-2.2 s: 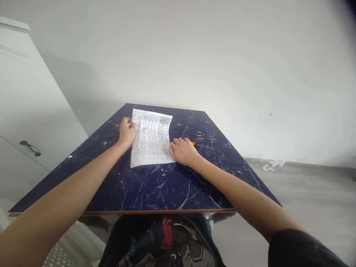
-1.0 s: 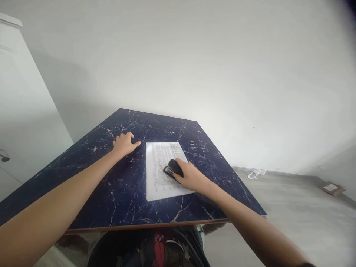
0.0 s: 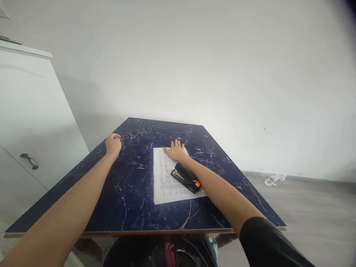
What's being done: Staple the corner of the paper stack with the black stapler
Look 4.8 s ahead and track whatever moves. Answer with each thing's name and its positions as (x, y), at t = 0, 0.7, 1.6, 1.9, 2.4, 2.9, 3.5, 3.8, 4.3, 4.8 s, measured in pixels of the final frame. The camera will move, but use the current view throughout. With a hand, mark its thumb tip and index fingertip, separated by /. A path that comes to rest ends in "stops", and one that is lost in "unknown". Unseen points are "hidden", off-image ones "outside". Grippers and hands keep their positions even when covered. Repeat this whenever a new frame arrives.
printed paper stack: (174, 173) (134, 175) (164, 171) stops
black stapler: (186, 178) (141, 180) (174, 175) (174, 154) (171, 157) (170, 157) (169, 151) (168, 153) (172, 156) (172, 154)
left hand: (117, 138)/(122, 137) (115, 136)/(120, 137) (155, 161)/(159, 157) (155, 162)/(158, 152) (160, 166)/(161, 157) (160, 166)/(161, 156) (156, 141)/(159, 145) (158, 148)/(160, 149) (158, 142)/(161, 142) (170, 157)/(172, 149)
right hand: (165, 147)/(173, 141) (132, 157)/(132, 152) (170, 180)/(175, 174) (175, 154)/(170, 147) (182, 157)/(171, 154) (182, 156)/(173, 151) (176, 156)/(167, 153) (173, 158)/(164, 156) (171, 158)/(173, 147) (170, 160)/(163, 156)

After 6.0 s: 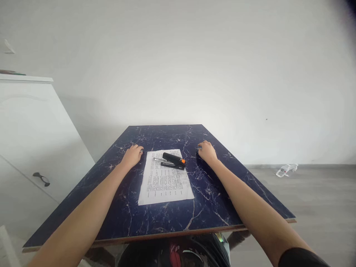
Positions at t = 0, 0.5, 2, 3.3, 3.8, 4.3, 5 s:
printed paper stack: (165, 175) (165, 175) (165, 175) (165, 175) (165, 175) (165, 176) (154, 160)
black stapler: (174, 161) (174, 161) (174, 161) (171, 161) (170, 162) (188, 154) (190, 157)
small strip of staples: hidden (145, 152) (159, 158) hidden hidden hidden hidden
left hand: (141, 152)/(144, 150) (145, 151)/(148, 152) (161, 161)/(160, 163) (153, 165)/(158, 161) (162, 164)/(166, 160) (154, 158)/(141, 155) (141, 143)/(141, 137)
right hand: (201, 149)/(197, 146) (195, 150)/(195, 148) (192, 152)/(184, 153) (171, 165)/(169, 157) (170, 164)/(168, 158) (187, 155)/(186, 150) (189, 159)/(184, 154)

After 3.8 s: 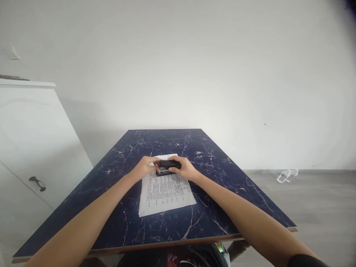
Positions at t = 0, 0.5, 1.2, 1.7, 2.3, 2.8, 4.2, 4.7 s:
printed paper stack: (165, 182) (164, 181) (153, 164) (151, 162) (150, 160) (150, 161) (152, 166) (153, 173)
black stapler: (169, 167) (187, 158) (189, 162) (187, 168) (186, 169) (185, 170) (192, 164) (171, 169)
left hand: (161, 169)/(164, 165) (153, 162)/(140, 159) (140, 147)/(140, 142) (138, 145)/(138, 141) (137, 145)/(137, 140) (138, 145)/(138, 140) (140, 150)/(141, 147) (143, 159)/(141, 156)
right hand: (168, 169)/(166, 163) (186, 159)/(185, 155) (187, 164)/(183, 159) (180, 169)/(178, 167) (176, 161)/(184, 169) (176, 161)/(184, 170) (187, 166)/(190, 164) (168, 170)/(167, 167)

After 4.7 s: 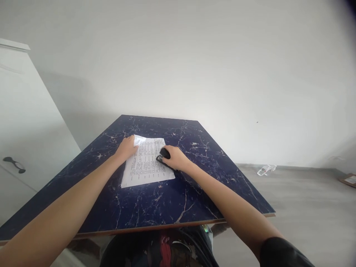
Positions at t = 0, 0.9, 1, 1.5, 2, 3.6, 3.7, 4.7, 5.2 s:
printed paper stack: (148, 160) (188, 172) (189, 172) (163, 167) (136, 167) (135, 166) (136, 166) (138, 166) (166, 167)
black stapler: (166, 157) (213, 177) (213, 175) (187, 170) (159, 166) (144, 161) (145, 161) (145, 161) (172, 166)
left hand: (137, 146)/(135, 143) (137, 141)/(134, 142) (137, 141)/(134, 142) (133, 139)/(132, 142) (133, 144)/(133, 145) unknown
right hand: (163, 158)/(163, 155) (202, 146)/(198, 147) (191, 148)/(191, 143) (164, 146)/(166, 140) (141, 146)/(142, 137) (133, 146)/(143, 139) (133, 147)/(143, 139) (137, 147)/(138, 141) (161, 150)/(161, 145)

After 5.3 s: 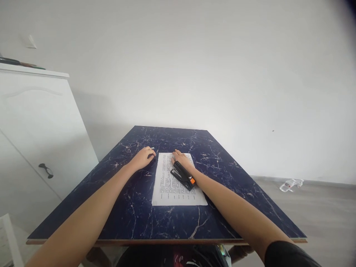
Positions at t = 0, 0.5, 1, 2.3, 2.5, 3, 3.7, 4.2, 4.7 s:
black stapler: (183, 176) (183, 176) (173, 166) (177, 157) (173, 159) (171, 164) (180, 159) (177, 164) (180, 166)
left hand: (153, 156)/(156, 158) (163, 163)/(163, 164) (165, 174)/(165, 167) (162, 152)/(163, 151) (162, 151)/(162, 151) (162, 156)/(163, 155) (163, 157)/(163, 157) (172, 161)/(169, 162) (154, 150)/(153, 150)
right hand: (173, 159)/(173, 154) (183, 185)/(187, 177) (179, 165)/(175, 160) (178, 161)/(178, 157) (179, 163)/(173, 160) (174, 171)/(166, 172) (181, 163)/(180, 159) (170, 167)/(170, 159) (196, 154)/(192, 153)

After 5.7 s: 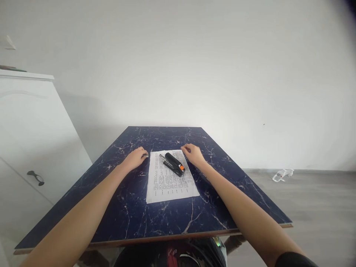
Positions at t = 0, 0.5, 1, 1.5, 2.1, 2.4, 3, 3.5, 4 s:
printed paper stack: (170, 175) (170, 175) (170, 175) (170, 175) (170, 175) (170, 175) (168, 172) (166, 166) (155, 158)
black stapler: (174, 164) (172, 162) (170, 164) (171, 163) (170, 167) (176, 156) (193, 153) (191, 153) (185, 162)
small strip of staples: (146, 155) (154, 153) hidden hidden hidden hidden hidden hidden hidden
left hand: (146, 157)/(149, 157) (157, 156)/(156, 156) (162, 166)/(162, 165) (157, 167)/(161, 163) (165, 175)/(164, 163) (161, 163)/(156, 159) (155, 162)/(153, 153) (155, 156)/(157, 150) (146, 150)/(147, 143)
right hand: (184, 148)/(183, 150) (171, 164)/(172, 162) (171, 165)/(170, 163) (170, 165)/(169, 163) (167, 168)/(163, 163) (175, 157)/(173, 153) (191, 152)/(192, 151) (190, 153)/(189, 151) (184, 163)/(180, 160)

